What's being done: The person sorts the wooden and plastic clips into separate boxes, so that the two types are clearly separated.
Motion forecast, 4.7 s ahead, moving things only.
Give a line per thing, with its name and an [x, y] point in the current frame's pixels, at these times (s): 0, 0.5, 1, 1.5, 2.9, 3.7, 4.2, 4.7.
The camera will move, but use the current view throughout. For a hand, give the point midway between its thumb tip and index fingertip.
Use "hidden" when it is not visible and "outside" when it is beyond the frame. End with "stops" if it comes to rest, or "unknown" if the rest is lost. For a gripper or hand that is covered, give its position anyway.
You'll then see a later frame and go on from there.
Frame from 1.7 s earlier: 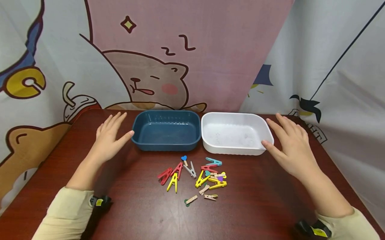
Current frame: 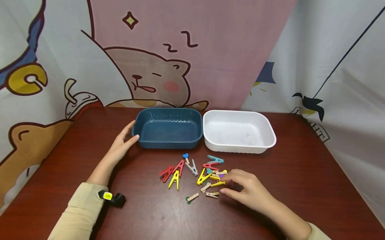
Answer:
wooden clip with yellow heart: [212, 195] [212, 195] [212, 195] [212, 196] [213, 175] [209, 155] [204, 141] [199, 129]
right hand: [225, 189] [221, 198] [220, 200] [220, 199] [220, 179] [218, 160] [211, 145] [205, 132]

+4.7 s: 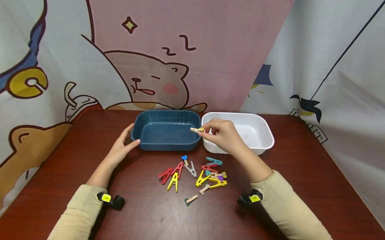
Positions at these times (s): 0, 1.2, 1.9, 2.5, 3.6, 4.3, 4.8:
wooden clip with yellow heart: [197, 130] [188, 120] [187, 122] [192, 136] stops
right hand: [204, 134] [193, 122] [193, 123] [192, 125] [192, 127] [194, 146] [196, 165]

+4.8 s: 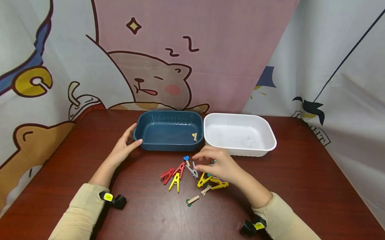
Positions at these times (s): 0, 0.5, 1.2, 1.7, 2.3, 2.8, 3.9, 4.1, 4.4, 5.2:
wooden clip with green heart: [192, 200] [192, 200] [192, 200] [192, 200] [193, 200] [193, 198] [189, 163] [186, 155] [183, 145] [179, 130]
right hand: [198, 166] [199, 182] [199, 198] [198, 201] [199, 200] [199, 198] [197, 165] [194, 156] [191, 145] [185, 131]

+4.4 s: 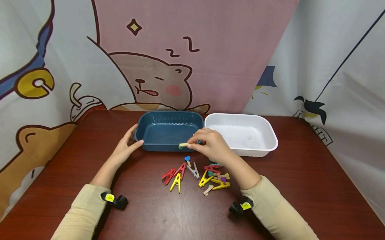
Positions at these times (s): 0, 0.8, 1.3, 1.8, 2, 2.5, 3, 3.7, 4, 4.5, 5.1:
wooden clip with green heart: [184, 145] [180, 130] [176, 127] [174, 126] [174, 127] [179, 133] stops
right hand: [191, 146] [186, 132] [183, 127] [180, 127] [180, 127] [181, 128] [180, 125] [183, 136] [189, 150] [198, 170] [207, 185]

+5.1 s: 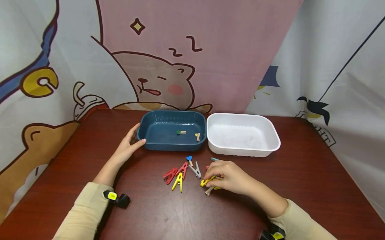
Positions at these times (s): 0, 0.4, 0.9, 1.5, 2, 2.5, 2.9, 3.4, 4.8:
plain wooden clip: [209, 191] [209, 191] [210, 190] [209, 190] [209, 189] [208, 181] [207, 173] [201, 156] [183, 128]
right hand: [209, 184] [214, 188] [215, 191] [214, 191] [213, 190] [214, 183] [213, 173] [208, 157] [189, 128]

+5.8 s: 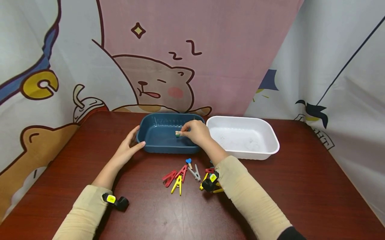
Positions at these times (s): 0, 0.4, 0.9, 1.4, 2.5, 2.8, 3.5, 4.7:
right hand: [184, 133] [185, 132] [185, 129] [189, 136] [212, 164] [219, 168] [230, 177] [230, 181]

